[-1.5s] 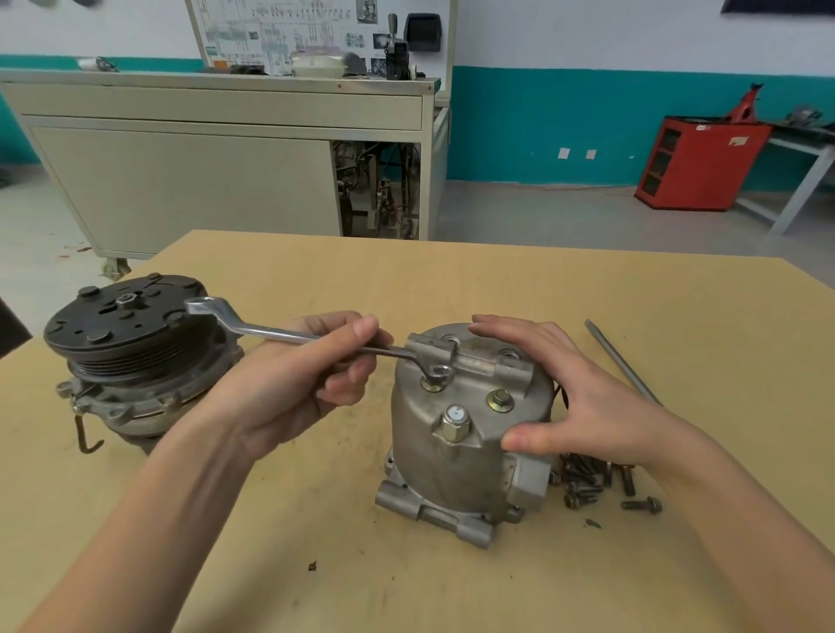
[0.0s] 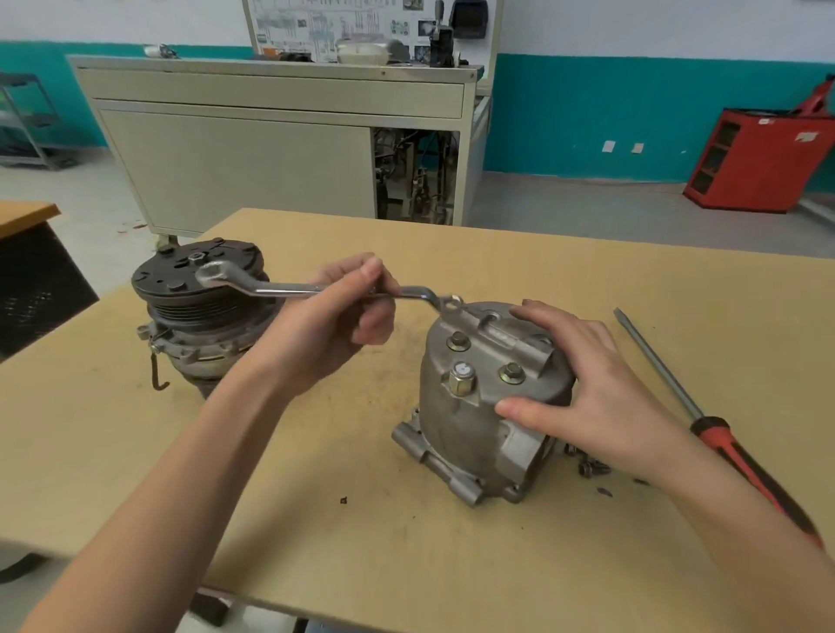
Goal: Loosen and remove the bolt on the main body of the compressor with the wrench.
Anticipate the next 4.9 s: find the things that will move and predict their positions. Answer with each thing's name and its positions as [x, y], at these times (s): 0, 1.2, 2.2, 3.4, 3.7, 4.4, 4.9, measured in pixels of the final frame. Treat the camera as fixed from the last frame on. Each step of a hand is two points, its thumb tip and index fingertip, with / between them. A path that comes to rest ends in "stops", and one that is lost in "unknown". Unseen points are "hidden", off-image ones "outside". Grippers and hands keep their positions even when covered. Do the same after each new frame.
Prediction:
silver offset ring wrench: [331, 290] [467, 426] [387, 269] [413, 273] [415, 276] [438, 405] [407, 266]
gray metal compressor body: [488, 405] [514, 403] [500, 406] [500, 398] [500, 398] [508, 405] [501, 408]
brass-colored hex flange bolt: [458, 342] [458, 342] [458, 342] [469, 340] stops
left hand: [397, 265]/[398, 294] [526, 339]/[482, 368] [423, 258]/[433, 275] [422, 252]/[421, 274] [424, 257]/[423, 277] [477, 379]/[461, 369] [412, 251]/[424, 272]
right hand: [498, 418]/[501, 310] [491, 409]/[519, 312] [498, 413]/[527, 305] stops

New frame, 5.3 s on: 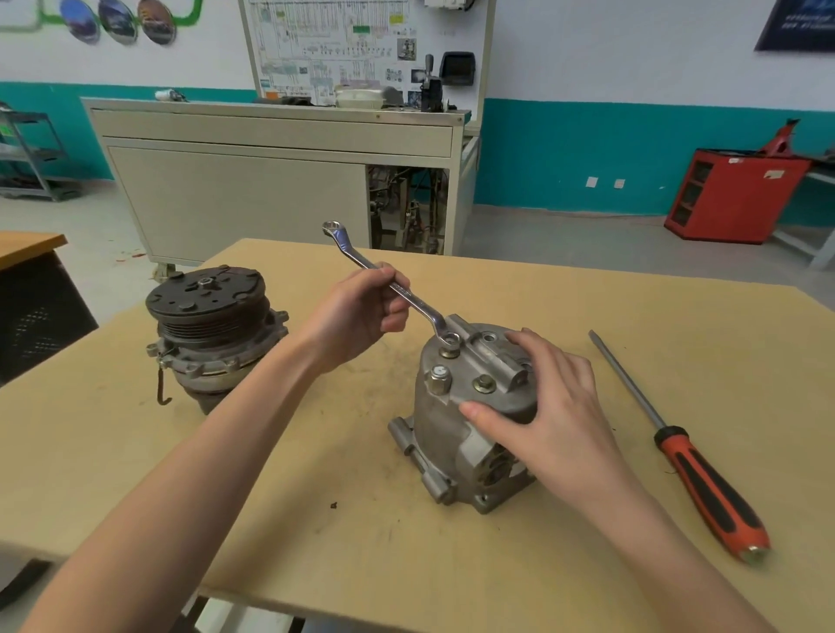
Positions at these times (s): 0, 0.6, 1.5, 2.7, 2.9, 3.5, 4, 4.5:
silver offset ring wrench: [393, 285] [358, 325] [336, 288] [365, 323] [367, 329] [361, 354] [407, 288] [389, 310]
left hand: [395, 273]/[405, 289] [364, 315]/[382, 329] [352, 269]/[372, 275] [371, 309]/[390, 330] [386, 312]/[395, 346] [403, 322]/[394, 326] [411, 276]/[413, 290] [395, 300]/[392, 311]
right hand: [462, 410]/[497, 324] [461, 407]/[500, 323] [463, 406]/[501, 325] [459, 406]/[509, 327] stops

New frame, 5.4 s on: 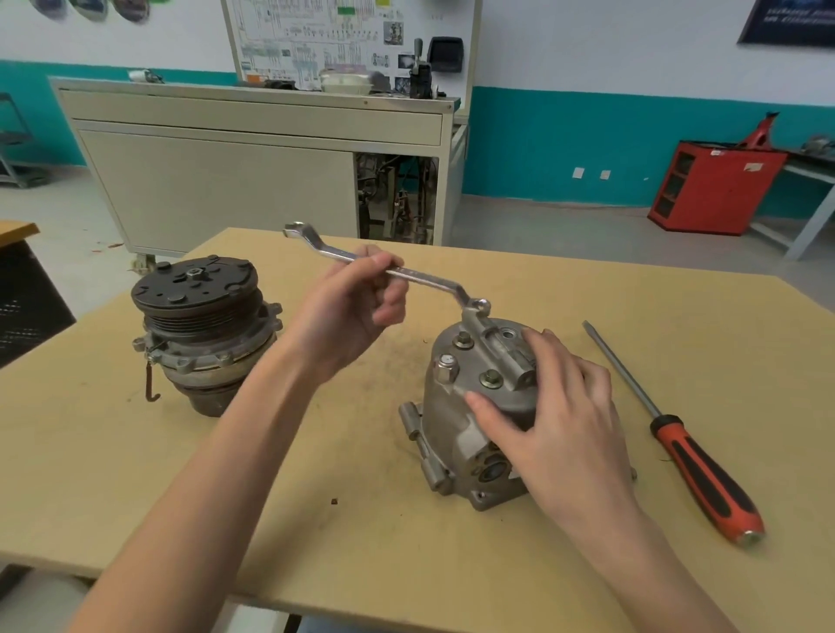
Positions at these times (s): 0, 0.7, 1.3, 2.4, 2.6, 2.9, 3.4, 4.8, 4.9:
silver offset ring wrench: [388, 269] [389, 303] [408, 370] [413, 279] [418, 286] [366, 325] [421, 379] [405, 291] [402, 288]
gray metal compressor body: [481, 411] [482, 409] [500, 409] [496, 409] [496, 410] [497, 409] [503, 409] [496, 413] [497, 413]
left hand: [394, 259]/[392, 269] [397, 293]/[388, 304] [446, 338]/[433, 359] [415, 257]/[417, 274] [419, 267]/[421, 284] [377, 306]/[385, 329] [466, 347]/[451, 363] [415, 282]/[407, 292] [407, 280]/[405, 291]
right hand: [470, 401]/[517, 324] [469, 398]/[518, 327] [511, 404]/[531, 322] [563, 420]/[553, 378] [566, 420]/[556, 377] [569, 420]/[556, 377] [570, 421]/[553, 381] [562, 419]/[549, 383] [562, 418]/[551, 385]

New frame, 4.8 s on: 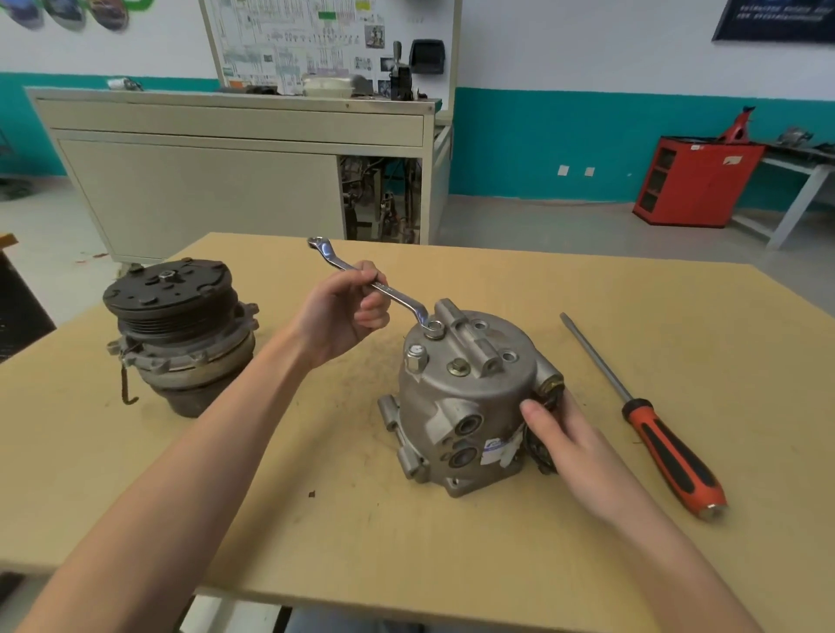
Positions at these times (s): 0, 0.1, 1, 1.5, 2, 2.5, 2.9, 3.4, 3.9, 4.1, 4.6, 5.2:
silver offset ring wrench: [376, 285] [373, 282] [414, 301] [385, 270] [342, 309] [475, 365] [399, 330] [390, 267] [334, 317] [433, 388] [337, 250] [398, 270]
left hand: [385, 276]/[377, 285] [379, 275]/[376, 285] [455, 269]/[433, 294] [390, 259]/[395, 274] [351, 299]/[349, 314] [474, 322]/[447, 353] [413, 288]/[440, 310] [404, 257]/[394, 265] [353, 306]/[347, 321] [455, 371]/[442, 373] [345, 237]/[350, 253] [399, 253]/[399, 264]

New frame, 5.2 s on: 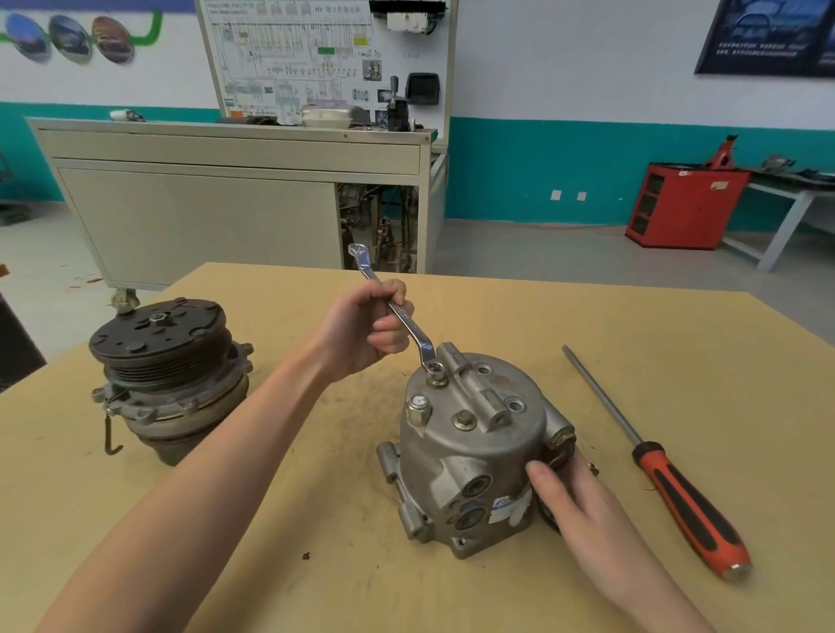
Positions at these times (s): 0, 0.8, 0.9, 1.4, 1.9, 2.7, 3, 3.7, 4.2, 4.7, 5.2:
silver offset ring wrench: [398, 311] [332, 365] [385, 447] [373, 431] [377, 310] [448, 443] [358, 316] [393, 317] [334, 367] [374, 447] [348, 323]
left hand: [399, 293]/[399, 306] [348, 351]/[348, 370] [425, 400]/[410, 417] [396, 384]/[410, 391] [371, 291]/[385, 308] [455, 411]/[434, 427] [381, 291]/[379, 314] [394, 298]/[398, 315] [336, 352]/[346, 369] [383, 410]/[420, 398] [347, 306]/[358, 329]

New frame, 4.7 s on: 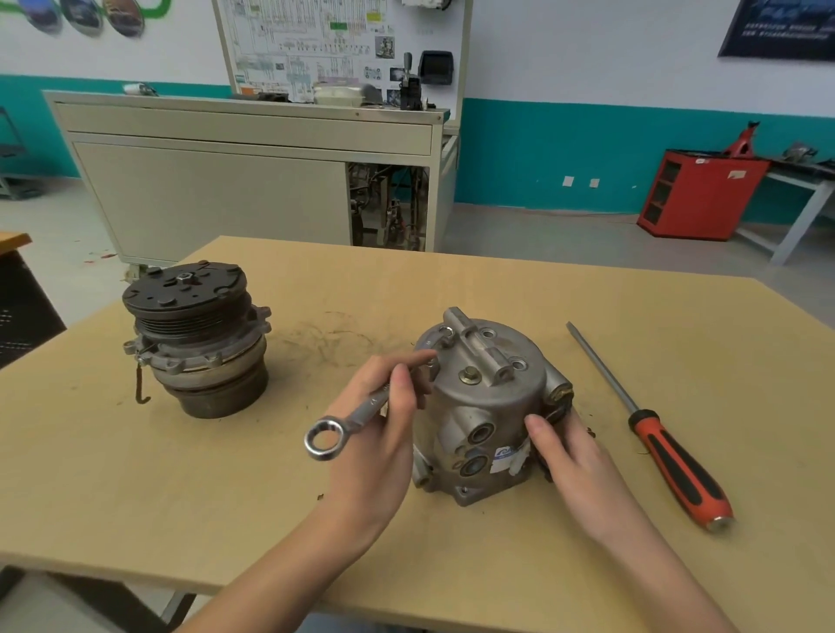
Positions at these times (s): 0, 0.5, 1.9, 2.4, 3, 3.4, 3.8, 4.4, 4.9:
silver offset ring wrench: [386, 393] [363, 284] [408, 374] [344, 317] [393, 272] [417, 275] [411, 278] [388, 285] [455, 401]
left hand: [395, 359]/[429, 351] [362, 269]/[372, 289] [428, 339]/[441, 356] [343, 302]/[365, 314] [410, 249]/[393, 266] [432, 253]/[420, 265] [424, 260]/[413, 273] [390, 270]/[390, 283] [482, 372]/[490, 371]
right hand: [531, 419]/[522, 386] [535, 423]/[518, 386] [533, 425]/[517, 384] [528, 422]/[520, 376] [532, 422]/[520, 385] [540, 420]/[530, 387] [581, 394]/[539, 393] [574, 396]/[540, 394] [505, 329]/[489, 303]

